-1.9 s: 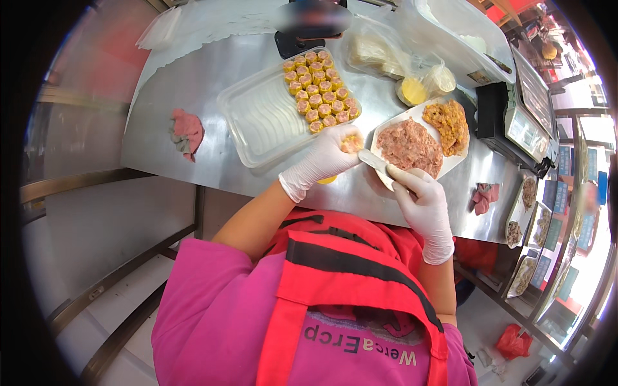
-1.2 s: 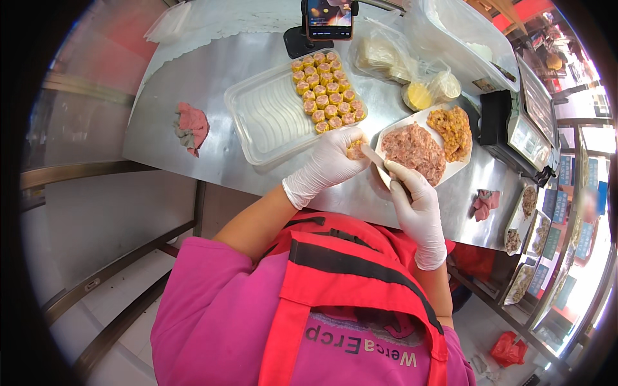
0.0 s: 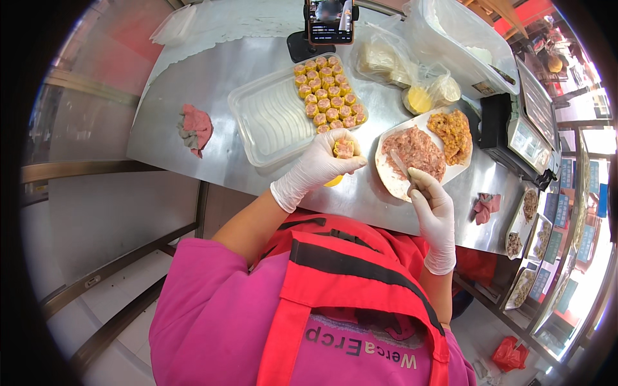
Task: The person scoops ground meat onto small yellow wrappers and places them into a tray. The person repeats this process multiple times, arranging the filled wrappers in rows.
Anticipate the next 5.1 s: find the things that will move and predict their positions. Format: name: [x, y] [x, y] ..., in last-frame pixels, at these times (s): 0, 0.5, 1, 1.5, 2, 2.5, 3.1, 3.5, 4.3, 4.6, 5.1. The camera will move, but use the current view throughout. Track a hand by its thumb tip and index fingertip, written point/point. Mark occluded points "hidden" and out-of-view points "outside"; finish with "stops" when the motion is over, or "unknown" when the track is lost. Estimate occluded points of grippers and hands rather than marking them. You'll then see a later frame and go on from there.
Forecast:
small metal spreading knife: [408, 175] [404, 176] [403, 178] [404, 180] [387, 187] [415, 196] [397, 193] [423, 196] [395, 184] [397, 180] [410, 187]
yellow-wrapped meat dumpling: [344, 149] [346, 146] [352, 155] [359, 162] [366, 172] [378, 174] [379, 171] [389, 168] [377, 172] [379, 166] [376, 162]
left hand: [364, 163]/[359, 155] [368, 155]/[363, 151] [372, 168]/[362, 162] [379, 175]/[369, 171] [382, 190]/[377, 182] [389, 192]/[395, 171] [394, 179]/[392, 172] [397, 186]/[404, 162] [389, 184]/[382, 173] [393, 178]/[384, 170] [391, 175]/[393, 162]
right hand: [413, 193]/[410, 172] [410, 193]/[407, 172] [408, 194]/[405, 173] [408, 195]/[406, 175] [402, 204]/[394, 189] [418, 210]/[417, 193] [402, 213]/[402, 194] [422, 216]/[426, 195] [407, 197]/[402, 183] [406, 196]/[404, 181] [414, 201]/[413, 185]

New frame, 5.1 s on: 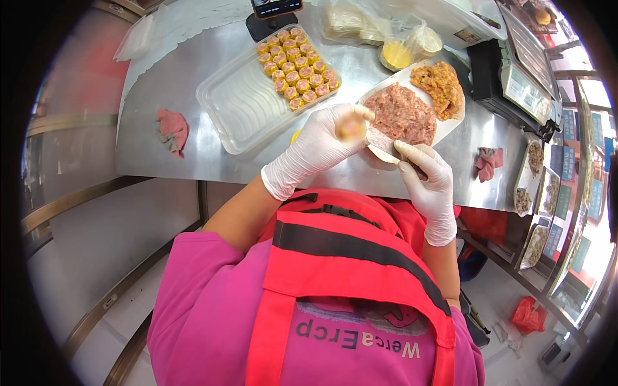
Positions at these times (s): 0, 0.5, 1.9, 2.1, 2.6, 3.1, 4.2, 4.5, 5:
small metal spreading knife: [395, 150] [428, 152] [396, 153] [387, 150] [396, 159] [393, 164] [394, 168] stops
yellow-wrapped meat dumpling: [351, 127] [345, 130] [351, 131] [347, 134] [256, 94] [282, 106] [283, 109] stops
left hand: [371, 139]/[371, 125] [362, 146]/[364, 115] [370, 147]/[371, 125] [367, 146]/[366, 132] [269, 93]/[266, 88] [286, 114]/[287, 104] [278, 107]/[281, 99] [313, 155]/[312, 149] [313, 160]/[312, 158]
right hand: [402, 165]/[398, 147] [423, 167]/[421, 145] [405, 168]/[399, 149] [395, 165]/[389, 146] [400, 175]/[398, 157] [399, 177]/[396, 161] [402, 181]/[400, 165] [400, 182]/[398, 166] [398, 185]/[396, 168]

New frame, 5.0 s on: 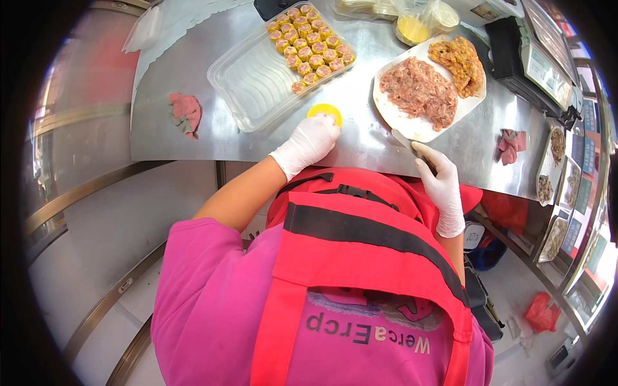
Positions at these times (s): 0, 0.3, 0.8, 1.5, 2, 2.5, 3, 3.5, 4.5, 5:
small metal spreading knife: [411, 148] [423, 138] [422, 122] [415, 134] [399, 127] [406, 131] [411, 133] [417, 139] [443, 117] [432, 121]
yellow dumpling wrapper: hidden [334, 118] [353, 132] [373, 136] [388, 110] [385, 113] [386, 110] [393, 113] [403, 93] [411, 106]
left hand: [329, 137]/[329, 135] [325, 120]/[321, 122] [351, 110]/[365, 114] [369, 117]/[380, 120] [373, 86]/[395, 89] [381, 100]/[393, 98] [380, 97]/[393, 97] [376, 91]/[394, 94] [399, 79]/[411, 79] [394, 90]/[407, 83]
right hand: [419, 162]/[416, 145] [429, 152]/[427, 136] [426, 133]/[422, 121] [423, 140]/[412, 131] [407, 146]/[401, 131] [419, 149]/[410, 137] [424, 151]/[415, 139] [431, 155]/[423, 140] [450, 131]/[447, 116] [443, 138]/[436, 123]

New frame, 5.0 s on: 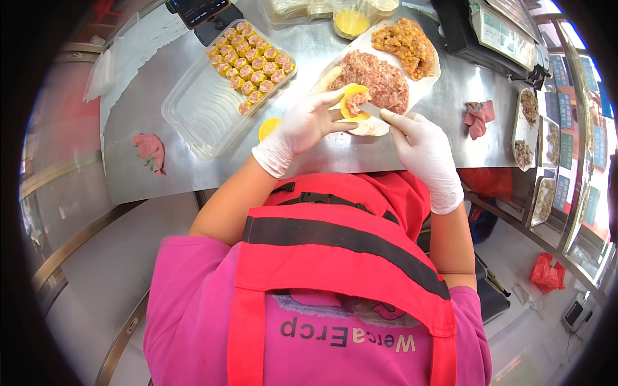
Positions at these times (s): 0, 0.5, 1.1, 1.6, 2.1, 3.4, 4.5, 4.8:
small metal spreading knife: [380, 114] [364, 141] [366, 141] [368, 144] [429, 124] [410, 130] [390, 134] [360, 133]
yellow dumpling wrapper: [356, 102] [351, 134] [356, 140] [361, 144] [326, 124] [325, 121] [327, 122] [325, 128]
left hand: [334, 91]/[349, 80] [356, 149]/[359, 128] [364, 162]/[386, 115] [369, 159]/[376, 145] [348, 138]/[338, 133] [346, 142]/[352, 116] [349, 141]/[348, 104] [351, 144]/[355, 129]
right hand: [395, 129]/[385, 115] [384, 154]/[376, 148] [389, 156]/[381, 148] [389, 157]/[386, 153] [442, 137]/[432, 126] [412, 154]/[403, 135] [400, 150]/[391, 134] [379, 146]/[365, 132]

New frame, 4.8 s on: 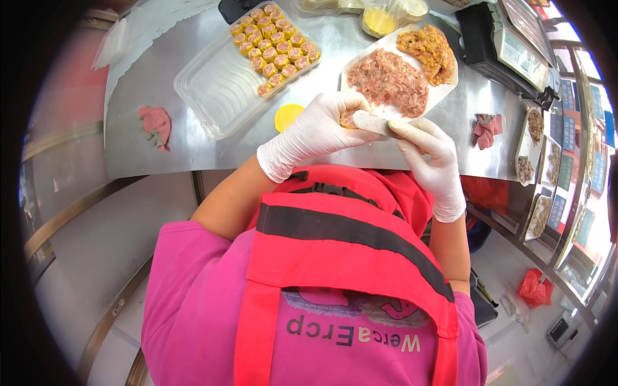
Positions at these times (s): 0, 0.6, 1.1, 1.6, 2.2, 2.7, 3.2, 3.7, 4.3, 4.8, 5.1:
small metal spreading knife: [385, 127] [407, 125] [374, 124] [404, 125] [373, 119] [405, 126] [385, 134] [383, 134] [384, 138] stops
yellow dumpling wrapper: [351, 119] [339, 101] [343, 115] [330, 95] [340, 112] [310, 99] [234, 89] [251, 78] [255, 81] stops
left hand: [375, 137]/[379, 124] [355, 112]/[360, 93] [374, 130]/[373, 120] [354, 113]/[354, 86] [367, 123]/[366, 115] [342, 114]/[340, 88] [263, 79]/[260, 86] [258, 85]/[258, 73] [262, 85]/[261, 72] [264, 80]/[257, 78] [250, 75]/[250, 70]
right hand: [401, 143]/[392, 127] [415, 145]/[412, 124] [393, 140]/[384, 125] [414, 145]/[409, 127] [389, 137]/[380, 120] [411, 145]/[406, 128] [392, 143]/[386, 129] [393, 148]/[387, 133] [394, 149]/[388, 135] stops

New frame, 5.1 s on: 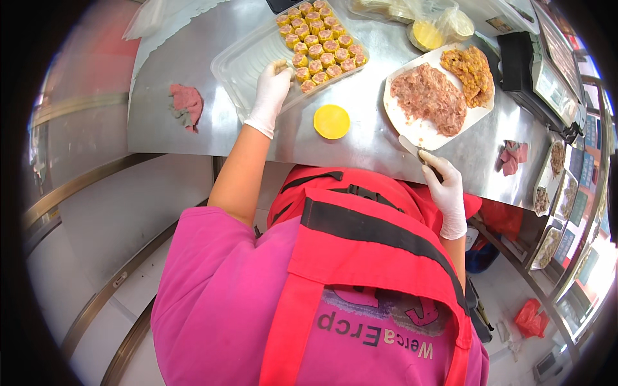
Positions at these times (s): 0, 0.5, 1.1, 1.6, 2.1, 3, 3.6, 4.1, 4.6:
small metal spreading knife: [418, 154] [417, 156] [412, 156] [440, 141] [427, 131] [400, 142] [406, 145] [415, 150] [406, 159]
yellow dumpling wrapper: hidden hidden [335, 119] [322, 106] [370, 144] [389, 127] [383, 126] [388, 133] [393, 153]
left hand: [292, 68]/[291, 63] [293, 69]/[295, 59] [338, 137]/[337, 132] [315, 102]/[320, 102] [370, 127]/[379, 129] [375, 107]/[395, 109] [378, 107]/[395, 111] [386, 148]/[394, 128] [390, 170]/[406, 151]
right hand: [426, 169]/[422, 154] [424, 169]/[422, 155] [420, 169]/[416, 155] [445, 156]/[443, 142] [430, 140]/[424, 128] [406, 162]/[402, 145] [419, 163]/[411, 149] [431, 168]/[422, 154] [425, 172]/[414, 162]

